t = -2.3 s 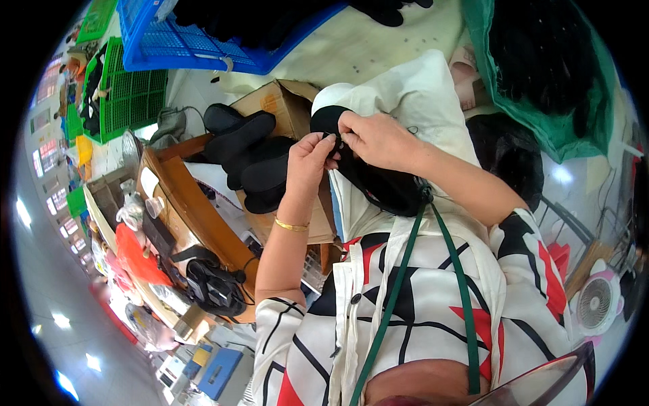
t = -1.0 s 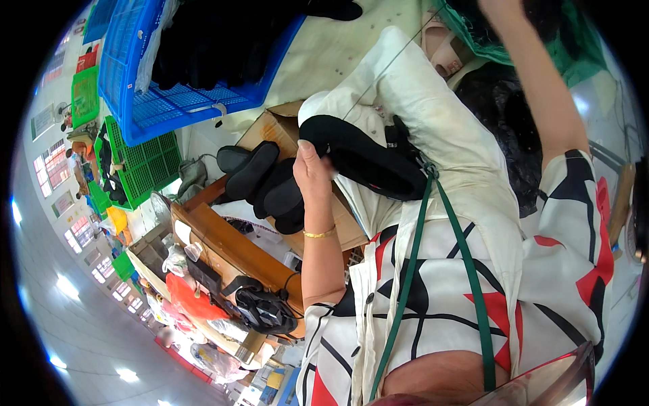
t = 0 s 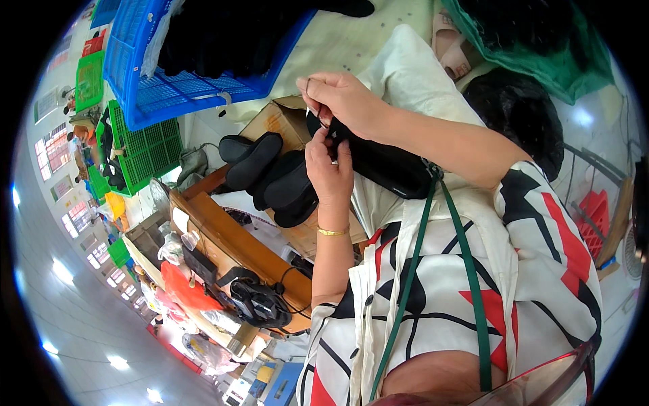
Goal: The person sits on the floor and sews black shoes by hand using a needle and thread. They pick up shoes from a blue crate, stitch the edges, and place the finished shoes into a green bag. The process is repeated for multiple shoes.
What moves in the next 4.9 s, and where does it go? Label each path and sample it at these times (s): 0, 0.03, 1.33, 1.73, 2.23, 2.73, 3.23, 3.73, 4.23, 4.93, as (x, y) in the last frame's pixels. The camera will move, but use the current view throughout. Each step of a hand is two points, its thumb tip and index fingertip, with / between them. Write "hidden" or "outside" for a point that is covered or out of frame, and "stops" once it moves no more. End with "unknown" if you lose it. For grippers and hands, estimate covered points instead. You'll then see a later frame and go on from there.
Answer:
black shoe: (377, 162) (378, 162) (389, 188) (397, 181) (400, 176) (395, 182) (394, 186) (401, 175) (403, 166) (402, 161)
needle with black thread: (306, 89) (309, 87) (382, 150) (422, 107) (485, 105) (402, 136) (393, 144) (538, 99) (544, 101) (568, 97)
left hand: (346, 145)/(326, 130) (346, 144)/(327, 129) (389, 144)/(389, 133) (399, 141)/(396, 149) (395, 150)/(394, 158) (392, 149)/(388, 150) (396, 147)/(395, 151) (389, 147)/(391, 150) (401, 142)/(383, 151) (395, 136)/(381, 125)
right hand: (302, 81)/(313, 106) (305, 79)/(316, 104) (388, 154)/(396, 158) (422, 136)/(422, 129) (494, 119)/(492, 108) (411, 139)/(410, 139) (398, 141)/(399, 137) (551, 98)/(551, 104) (559, 103)/(557, 103) (574, 96)/(576, 92)

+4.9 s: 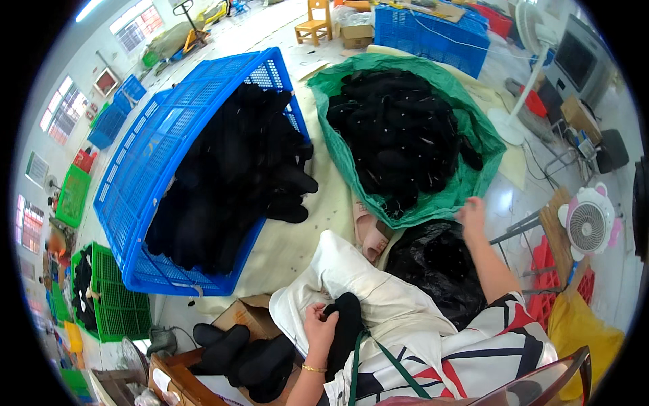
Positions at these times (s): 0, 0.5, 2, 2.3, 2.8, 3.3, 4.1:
black shoe: (345, 330) (342, 331) (342, 344) (345, 340) (347, 331) (344, 330) (342, 333)
needle with black thread: (459, 213) (366, 296) (333, 314) (338, 303) (432, 200) (441, 165) (349, 282)
left hand: (335, 313)/(323, 308) (332, 314)/(330, 318) (330, 318)/(333, 320) (336, 320)/(337, 321) (337, 321)/(335, 320) (337, 315)/(334, 316) (334, 312)/(330, 313)
right hand: (463, 208)/(464, 203) (370, 305)/(373, 301) (340, 314)/(339, 312) (344, 291)/(344, 291) (445, 188)/(449, 198) (445, 162)/(445, 166) (357, 298)/(358, 295)

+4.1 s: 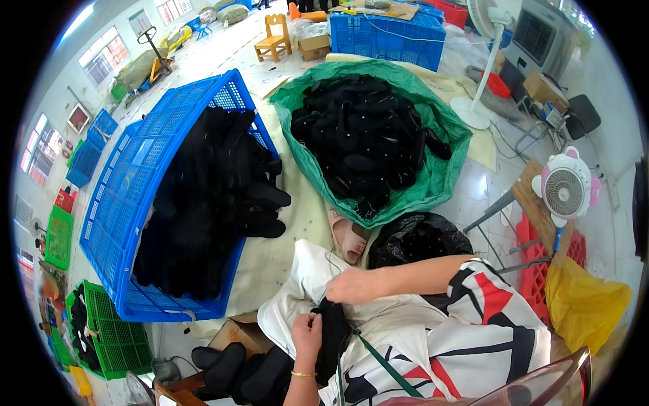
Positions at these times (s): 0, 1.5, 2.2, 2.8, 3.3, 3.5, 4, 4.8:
black shoe: (333, 335) (337, 339) (335, 341) (332, 342) (337, 333) (336, 328) (310, 331) (311, 270)
needle with black thread: (329, 284) (330, 277) (330, 277) (330, 277) (343, 306) (337, 283) (324, 274) (336, 267)
small metal thread snips: (353, 329) (360, 319) (328, 311) (332, 321) (343, 329) stops
left hand: (320, 316)/(317, 317) (320, 314)/(322, 316) (320, 313)/(322, 314) (317, 313)/(320, 313) (335, 331)/(330, 335) (341, 333)/(332, 333) (322, 331)/(321, 340) (310, 319)/(299, 312)
right hand: (340, 298)/(340, 295) (368, 321)/(363, 317) (334, 313)/(339, 303) (339, 323)/(342, 312) (353, 303)/(353, 300) (347, 285)/(345, 286) (315, 304)/(329, 301) (338, 251)/(336, 257)

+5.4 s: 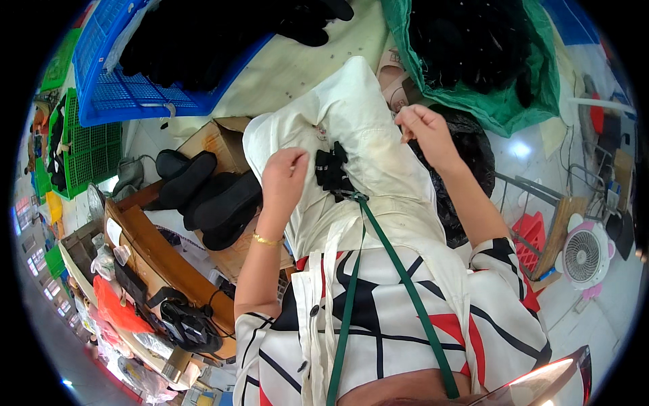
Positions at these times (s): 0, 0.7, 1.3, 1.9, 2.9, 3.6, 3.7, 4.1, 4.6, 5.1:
needle with black thread: (400, 118) (335, 152) (337, 147) (337, 140) (349, 136) (353, 142) (354, 141) (332, 144) (318, 142) (332, 148)
small black fabric bow: hidden (321, 156) (314, 164) (305, 151) (315, 147) (307, 163) (305, 162) (302, 160) (309, 166) (316, 177)
left hand: (305, 158)/(303, 154) (299, 155)/(292, 157) (305, 162)/(310, 162) (298, 162)/(300, 156) (312, 161)/(314, 152) (310, 170)/(315, 172) (308, 170)/(313, 171) (294, 162)/(301, 154) (312, 176)/(310, 166) (314, 182)/(313, 172)
right hand: (404, 111)/(397, 123) (335, 172)/(333, 154) (316, 159)/(326, 155) (306, 160)/(319, 156) (318, 147)/(330, 162) (318, 174)/(327, 168) (318, 174)/(327, 168) (309, 159)/(311, 154) (316, 150)/(318, 156) (341, 153)/(335, 146)

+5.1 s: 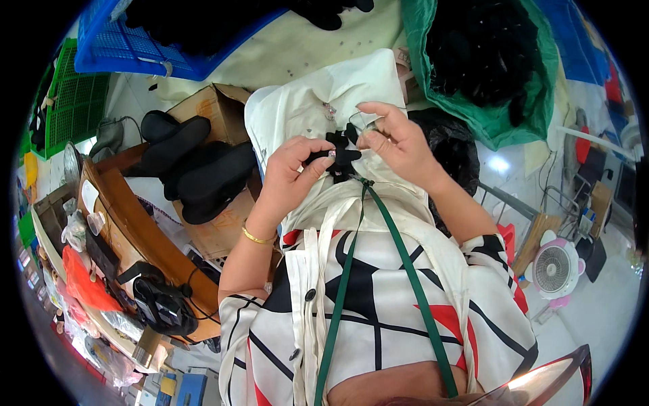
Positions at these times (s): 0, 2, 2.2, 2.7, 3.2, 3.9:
needle with black thread: (359, 130) (353, 177) (348, 175) (346, 164) (339, 155) (472, 95)
small black fabric bow: (333, 156) (352, 193) (346, 188) (342, 180) (327, 172) (320, 141)
left hand: (329, 162)/(330, 151) (339, 189)/(341, 180) (335, 183)/(338, 179) (337, 183)/(340, 172) (333, 176)/(332, 166) (303, 148)/(303, 142)
right hand: (367, 137)/(359, 129) (361, 183)/(351, 182) (354, 184)/(351, 184) (343, 178)/(342, 167) (342, 179)/(347, 174) (547, 94)/(548, 106)

